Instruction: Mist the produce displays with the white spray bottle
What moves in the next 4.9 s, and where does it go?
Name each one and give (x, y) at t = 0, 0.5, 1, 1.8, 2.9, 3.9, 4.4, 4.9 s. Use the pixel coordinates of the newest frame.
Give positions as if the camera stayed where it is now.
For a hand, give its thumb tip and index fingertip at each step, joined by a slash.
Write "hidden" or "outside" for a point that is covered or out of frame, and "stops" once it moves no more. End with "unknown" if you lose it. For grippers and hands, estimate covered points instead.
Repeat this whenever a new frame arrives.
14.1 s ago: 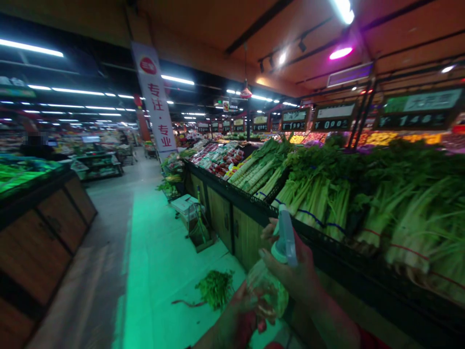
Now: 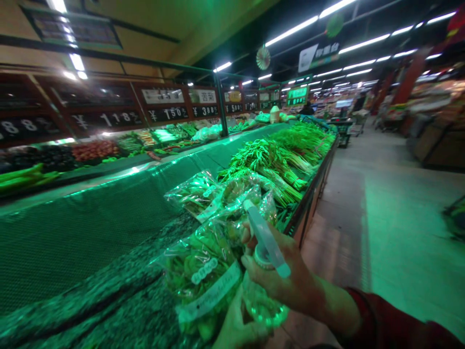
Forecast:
clear spray bottle with white trigger head: (265, 271) (248, 292) (252, 284) (275, 279) (266, 280) (264, 285) stops
right hand: (249, 257)/(244, 238) (233, 284)/(224, 263) (238, 279)/(230, 265) (258, 261)/(257, 248) (251, 267)/(244, 248) (250, 277)/(239, 256) (251, 279)/(241, 262) (251, 274)/(240, 258)

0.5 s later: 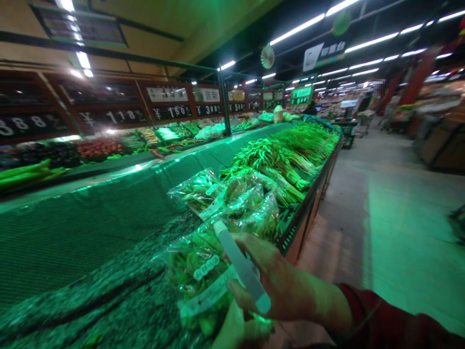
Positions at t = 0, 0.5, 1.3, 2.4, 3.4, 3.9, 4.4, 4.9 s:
clear spray bottle with white trigger head: (251, 288) (255, 281) (277, 277) (268, 278) (266, 283) (266, 284) (266, 282) (267, 279)
right hand: (236, 280)/(227, 259) (240, 276)/(233, 262) (260, 258)/(260, 246) (253, 265)/(247, 246) (253, 274)/(243, 253) (254, 276)/(244, 258) (253, 272)/(243, 255) (253, 266)/(248, 247)

